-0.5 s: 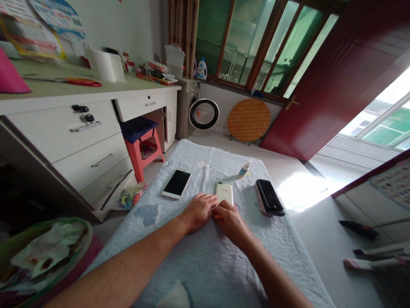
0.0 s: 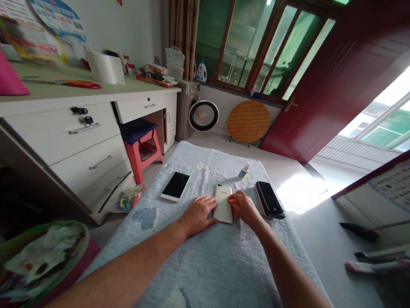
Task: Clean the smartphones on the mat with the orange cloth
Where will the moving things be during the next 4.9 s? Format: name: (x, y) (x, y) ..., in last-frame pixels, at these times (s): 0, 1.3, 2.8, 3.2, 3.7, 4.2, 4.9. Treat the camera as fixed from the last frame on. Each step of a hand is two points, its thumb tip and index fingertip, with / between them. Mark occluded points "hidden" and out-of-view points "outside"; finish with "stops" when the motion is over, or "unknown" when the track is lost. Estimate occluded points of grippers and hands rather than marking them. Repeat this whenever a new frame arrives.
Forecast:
orange cloth: (229, 200) (215, 192) (224, 198) (230, 190) (225, 213) (227, 210) (240, 204)
right hand: (232, 202)/(228, 201) (218, 190)/(213, 194) (225, 198)/(220, 199) (231, 190)/(227, 188) (228, 215)/(223, 217) (228, 213)/(223, 215) (243, 209)/(238, 203)

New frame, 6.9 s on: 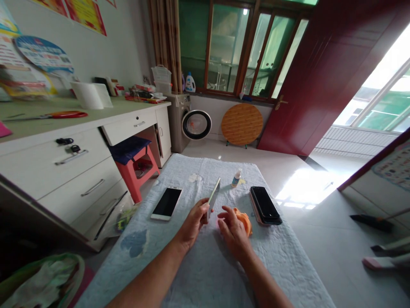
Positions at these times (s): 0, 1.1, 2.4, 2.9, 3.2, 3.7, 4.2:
cream-backed smartphone: (213, 198) (267, 192) (264, 198) (267, 202) stops
white smartphone with black screen: (167, 203) (167, 203) (167, 203) (168, 199) (170, 200) (174, 200) (199, 207)
orange cloth: (244, 222) (244, 222) (244, 222) (238, 216) (238, 213) (228, 217) (227, 218)
left hand: (207, 205)/(212, 202) (228, 237)/(232, 215) (220, 223)/(225, 214) (184, 196)/(182, 187) (176, 208)/(165, 194) (179, 207)/(168, 190) (202, 217)/(196, 195)
right hand: (221, 221)/(221, 209) (262, 203)/(277, 193) (261, 205)/(262, 199) (240, 219)/(238, 211) (238, 215)/(235, 212) (230, 215)/(229, 219) (229, 214)/(226, 218)

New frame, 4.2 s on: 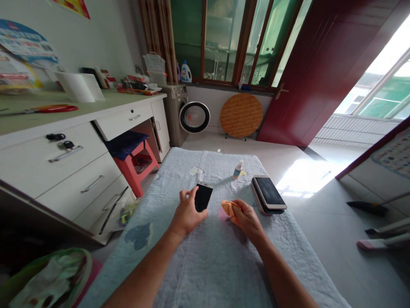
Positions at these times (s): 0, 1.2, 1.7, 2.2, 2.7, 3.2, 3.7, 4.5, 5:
white smartphone with black screen: (202, 199) (211, 215) (211, 215) (211, 215) (211, 215) (211, 215) (211, 215) (211, 215) (204, 219)
orange cloth: (230, 210) (225, 214) (224, 216) (223, 224) (232, 222) (224, 221) (223, 222) (222, 208) (220, 207)
left hand: (204, 209)/(198, 187) (220, 212)/(219, 209) (216, 207)/(216, 203) (224, 214)/(228, 213) (222, 214)/(217, 206) (227, 221)/(228, 209) (222, 214)/(223, 212) (203, 203)/(205, 198) (208, 239)/(208, 203)
right hand: (232, 205)/(229, 210) (229, 210)/(227, 214) (229, 214)/(224, 211) (227, 215)/(227, 203) (230, 209)/(232, 211) (229, 209)/(227, 211) (227, 215)/(224, 212) (226, 213)/(222, 214) (225, 211)/(220, 209)

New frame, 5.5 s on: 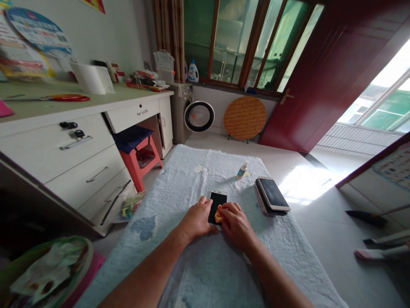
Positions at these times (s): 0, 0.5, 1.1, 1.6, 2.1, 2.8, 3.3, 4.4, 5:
orange cloth: (219, 215) (222, 209) (217, 191) (223, 193) (213, 189) (215, 219) (219, 190) (223, 225) (213, 227)
left hand: (216, 232)/(215, 206) (219, 231)/(215, 206) (220, 233)/(216, 208) (222, 231)/(217, 208) (222, 232)/(218, 208) (222, 233)/(211, 198) stops
right hand: (223, 219)/(216, 216) (226, 210)/(221, 210) (221, 191)/(219, 195) (226, 193)/(224, 196) (216, 190)/(211, 192) (215, 222)/(217, 226) (220, 191)/(218, 194) (224, 225)/(224, 229) (216, 227)/(215, 231)

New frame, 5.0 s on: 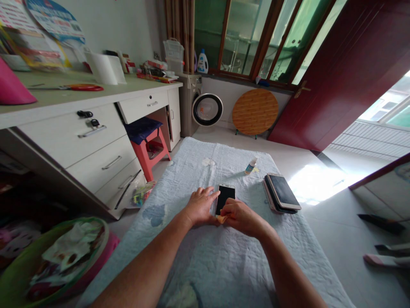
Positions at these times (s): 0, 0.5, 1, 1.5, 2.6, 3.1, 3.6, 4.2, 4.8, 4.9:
orange cloth: (221, 219) (230, 219) (227, 194) (238, 188) (238, 212) (237, 187) (232, 181) (219, 179) (231, 182) (230, 181)
right hand: (224, 219)/(222, 223) (234, 218)/(231, 220) (230, 194)/(227, 195) (237, 187)/(238, 195) (238, 207)/(241, 222) (237, 183)/(236, 192) (233, 180)/(233, 185) (219, 179)/(220, 183) (231, 180)/(232, 185) (231, 180)/(232, 185)

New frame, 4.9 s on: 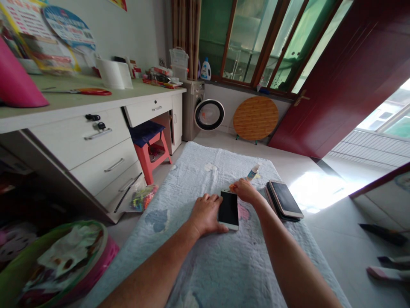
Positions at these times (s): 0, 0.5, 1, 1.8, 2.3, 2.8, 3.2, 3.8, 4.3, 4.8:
orange cloth: (232, 187) (222, 185) (228, 192) (239, 206) (238, 221) (224, 211) (225, 188) (219, 193) (219, 195) (220, 189)
left hand: (228, 233)/(224, 203) (229, 232)/(223, 203) (229, 233)/(223, 204) (227, 232)/(223, 201) (227, 232)/(224, 202) (227, 232)/(224, 202) (228, 234)/(223, 203) (227, 232)/(221, 190) (226, 232)/(220, 201) (232, 232)/(228, 212)
right hand: (233, 186)/(234, 191) (225, 185)/(225, 188) unknown

